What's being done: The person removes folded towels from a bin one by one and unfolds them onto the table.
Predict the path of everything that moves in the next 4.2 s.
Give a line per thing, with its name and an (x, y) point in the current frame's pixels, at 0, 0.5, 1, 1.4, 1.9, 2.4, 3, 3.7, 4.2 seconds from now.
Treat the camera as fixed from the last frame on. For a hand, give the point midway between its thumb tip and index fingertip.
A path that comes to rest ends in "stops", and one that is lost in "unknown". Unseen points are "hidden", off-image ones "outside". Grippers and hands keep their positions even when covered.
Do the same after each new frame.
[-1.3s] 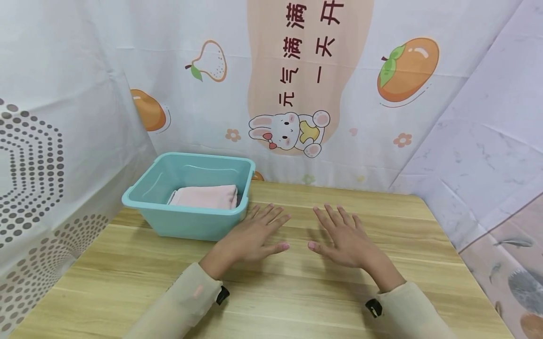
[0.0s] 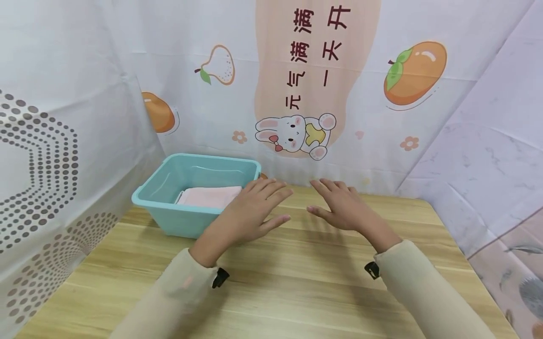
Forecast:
left hand: (289, 205) (251, 189) (208, 181) (175, 179) (140, 177) (129, 186) (132, 190) stops
right hand: (308, 195) (291, 181) (268, 172) unknown

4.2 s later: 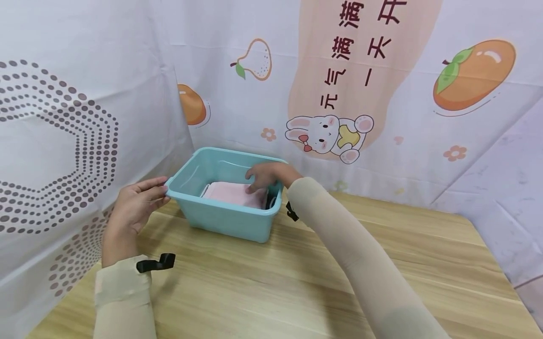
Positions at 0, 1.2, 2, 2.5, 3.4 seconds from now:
pink towel: (234, 194) (233, 195) (232, 191) (244, 185) (281, 158)
right hand: (242, 186) (245, 193) (239, 177) (242, 160) (281, 111)

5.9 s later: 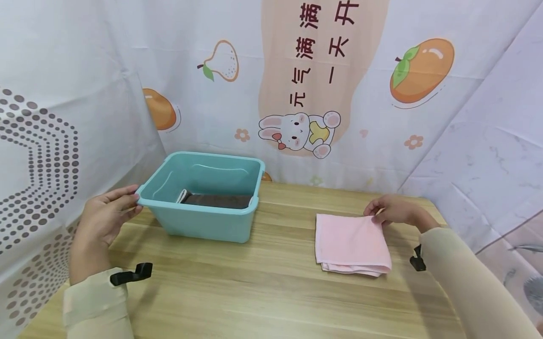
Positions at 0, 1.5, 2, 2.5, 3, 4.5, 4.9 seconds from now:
left hand: (136, 191) (210, 170) (266, 173) (311, 189) (328, 209) (324, 222) (322, 218)
right hand: (371, 222) (371, 226) (371, 226) (372, 225) (371, 226) (380, 233) (379, 232)

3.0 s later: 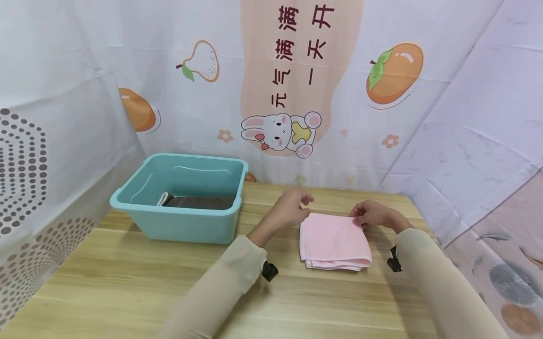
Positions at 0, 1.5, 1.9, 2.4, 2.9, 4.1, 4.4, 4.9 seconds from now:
left hand: (310, 207) (307, 221) (305, 217) (303, 213) (302, 221) (306, 220) (301, 231) (307, 249)
right hand: (352, 223) (360, 229) (360, 228) (359, 233) (356, 239) (366, 249) (366, 244) (363, 230)

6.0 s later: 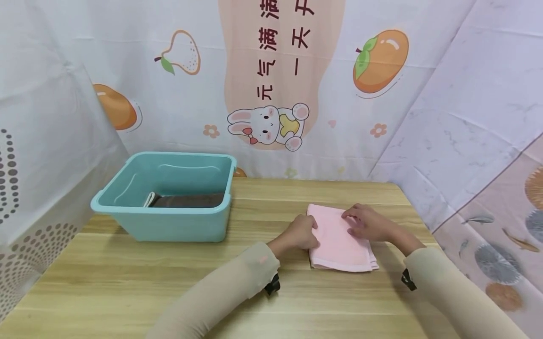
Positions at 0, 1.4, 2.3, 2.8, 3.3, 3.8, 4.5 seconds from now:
pink towel: (340, 238) (359, 241) (362, 246) stops
left hand: (315, 240) (334, 246) (335, 245) (339, 230) (346, 220) (363, 218) (373, 221)
right hand: (345, 226) (363, 227) (369, 229) (381, 230) (387, 240) stops

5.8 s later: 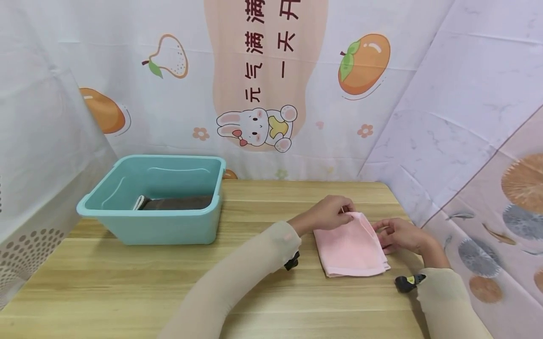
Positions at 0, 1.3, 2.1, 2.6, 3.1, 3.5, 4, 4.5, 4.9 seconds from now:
pink towel: (350, 245) (332, 243) (329, 246) (329, 247) (320, 244) (315, 241) stops
left hand: (354, 218) (281, 223) (267, 229) (276, 233) (266, 219) (260, 218) (256, 224) (256, 222) (257, 230)

